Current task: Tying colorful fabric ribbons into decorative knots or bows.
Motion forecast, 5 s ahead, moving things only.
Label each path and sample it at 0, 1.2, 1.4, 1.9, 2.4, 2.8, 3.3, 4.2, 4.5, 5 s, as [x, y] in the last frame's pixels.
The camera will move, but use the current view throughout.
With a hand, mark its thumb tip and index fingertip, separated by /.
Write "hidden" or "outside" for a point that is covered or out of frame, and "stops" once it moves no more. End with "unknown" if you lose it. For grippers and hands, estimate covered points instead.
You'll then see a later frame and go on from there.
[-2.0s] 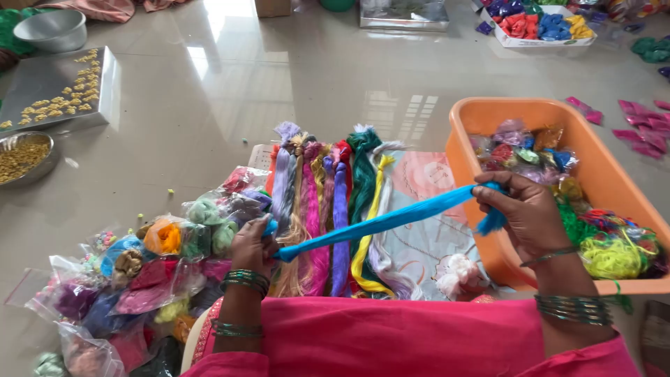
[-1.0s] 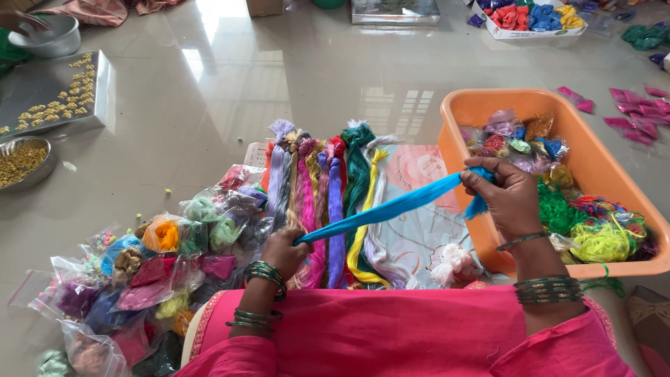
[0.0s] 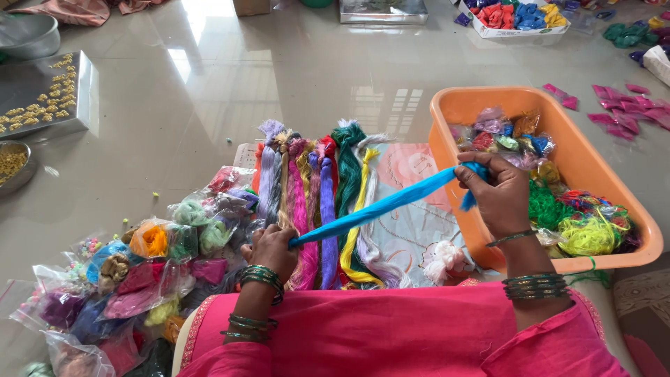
turquoise blue thread skein: [387, 205] [376, 159] [383, 183] [331, 274] [348, 246] [338, 251] [337, 250] [347, 233] [349, 231] [339, 233]
left hand: [299, 245]/[298, 239] [330, 258]/[335, 252] [305, 242]/[309, 252] [314, 213]/[336, 242] [333, 221]/[365, 264] [334, 224]/[355, 234] [327, 217]/[346, 239] [345, 232]/[344, 243] [347, 231]/[351, 235] [335, 221]/[337, 231]
right hand: [459, 170]/[460, 157] [427, 92]/[421, 68] [469, 122]/[465, 108] [355, 282]/[339, 273] [370, 220]/[355, 207] [377, 204]/[372, 189] [354, 235]/[338, 216] [353, 235]/[348, 209] [370, 224]/[355, 201] [357, 230]/[345, 211]

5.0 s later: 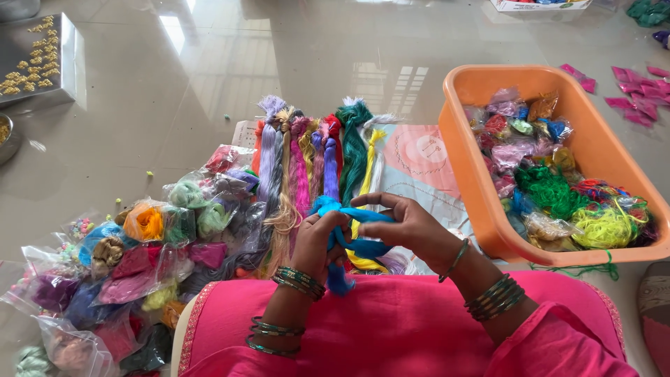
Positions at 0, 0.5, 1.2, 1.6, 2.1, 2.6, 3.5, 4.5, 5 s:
turquoise blue thread skein: [345, 228] [351, 222] [360, 227] [367, 228] [338, 233] [350, 219] [344, 211] [359, 231] [347, 245]
left hand: [341, 215]/[343, 226] [355, 223]/[359, 233] [354, 231]/[330, 220] [352, 232]/[350, 232] [353, 222]/[355, 228] [336, 209]/[343, 222] [293, 197]/[304, 207] [360, 248]/[358, 227] [356, 239]/[358, 234]
right hand: [365, 226]/[352, 205] [357, 230]/[361, 204] [385, 214]/[369, 193] [379, 220]/[362, 204] [357, 231]/[344, 209] [356, 222]/[347, 213] [391, 197]/[387, 188] [367, 201]/[363, 201] [377, 199]/[361, 205]

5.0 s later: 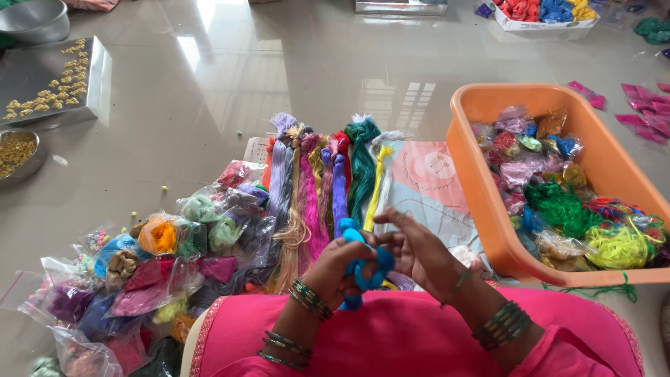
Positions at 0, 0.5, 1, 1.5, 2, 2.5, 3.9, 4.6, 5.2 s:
turquoise blue thread skein: [363, 260] [361, 253] [370, 255] [378, 256] [386, 250] [369, 250] [454, 178] [459, 206] [454, 210]
left hand: [372, 254]/[374, 249] [364, 245]/[365, 234] [371, 259]/[357, 245] [370, 257]/[360, 237] [373, 243]/[379, 233] [360, 232]/[364, 241] [341, 219]/[343, 217] [333, 223]/[331, 219] [340, 226]/[339, 221]
right hand: [393, 215]/[377, 221] [379, 247]/[369, 231] [381, 251]/[372, 225] [390, 259]/[379, 252] [405, 229]/[393, 237] [394, 223]/[384, 222] [446, 185]/[456, 179] [442, 225]/[439, 206] [398, 171]/[395, 165]

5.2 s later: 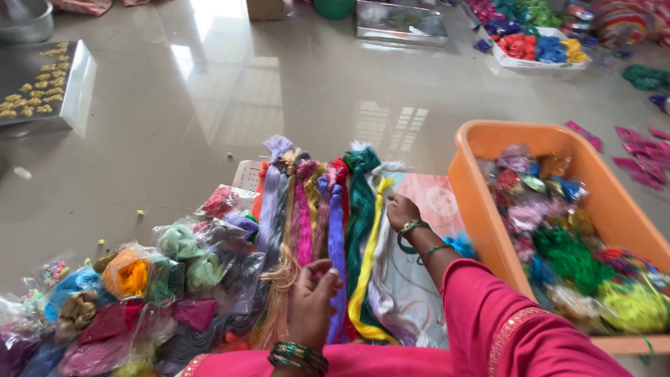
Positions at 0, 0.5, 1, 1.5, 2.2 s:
yellow thread skein: [366, 264] [348, 252] outside outside hidden
left hand: [332, 271]/[331, 264] [335, 276]/[334, 268] [360, 286]/[368, 276] [361, 298]/[365, 313] [354, 314]/[351, 314]
right hand: [392, 204]/[389, 196] [408, 185]/[401, 182] [387, 260]/[355, 253] [379, 311]/[361, 293] [578, 126]/[562, 114]

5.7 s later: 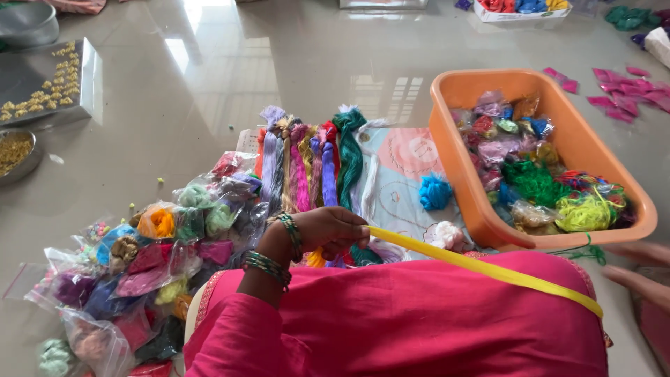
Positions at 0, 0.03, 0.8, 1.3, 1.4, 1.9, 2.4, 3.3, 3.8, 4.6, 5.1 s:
yellow thread skein: [476, 265] [477, 264] [388, 223] [401, 192] [391, 186] [345, 202] [348, 204] [348, 202] [346, 224] [353, 219] [362, 224]
left hand: [365, 231]/[363, 247] [363, 229]/[359, 245] [318, 205]/[321, 222] [367, 203]/[392, 227] [381, 206]/[400, 231] [340, 188]/[362, 187] [340, 194]/[351, 200] [350, 212]/[353, 228] [352, 244]/[346, 248] [363, 223]/[357, 235] [374, 234]/[363, 248]
right hand: [611, 278]/[617, 260] [582, 277]/[580, 252] [475, 248]/[465, 249] [430, 153]/[422, 140] [409, 151]/[402, 147] [372, 182]/[358, 176] [371, 194]/[371, 189] [356, 211]/[353, 196] [363, 243]/[352, 236] [362, 239]/[343, 209] [366, 254]/[364, 246]

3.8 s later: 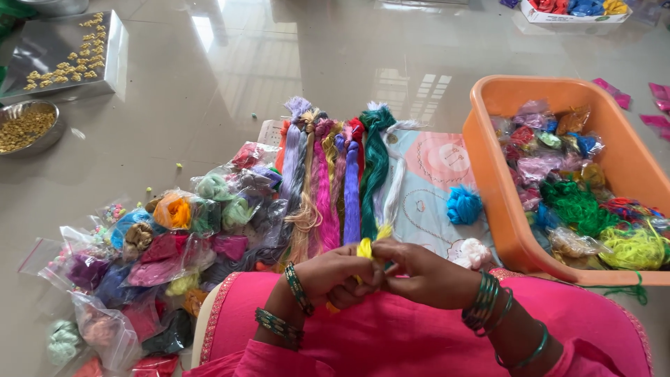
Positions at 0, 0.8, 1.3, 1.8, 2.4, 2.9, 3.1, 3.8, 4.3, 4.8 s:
yellow thread skein: [365, 251] [375, 250] [386, 258] [389, 237] [395, 219] [430, 226] [447, 221] [480, 237] [374, 241] [382, 255]
left hand: [371, 276]/[364, 281] [388, 257]/[380, 271] [400, 274]/[386, 289] [374, 248]/[369, 264] [354, 227]/[357, 237] [355, 221]/[360, 232] [364, 234]/[369, 236] [306, 211]/[314, 226] [321, 186]/[349, 201] [390, 225]/[407, 251]
right hand: [384, 274]/[371, 264] [384, 274]/[365, 236] [388, 293]/[385, 282] [409, 243]/[396, 238] [462, 199]/[450, 210] [474, 233]/[465, 229] [503, 229]/[488, 221] [606, 250]/[593, 242] [454, 307]/[435, 284] [398, 220]/[381, 221]

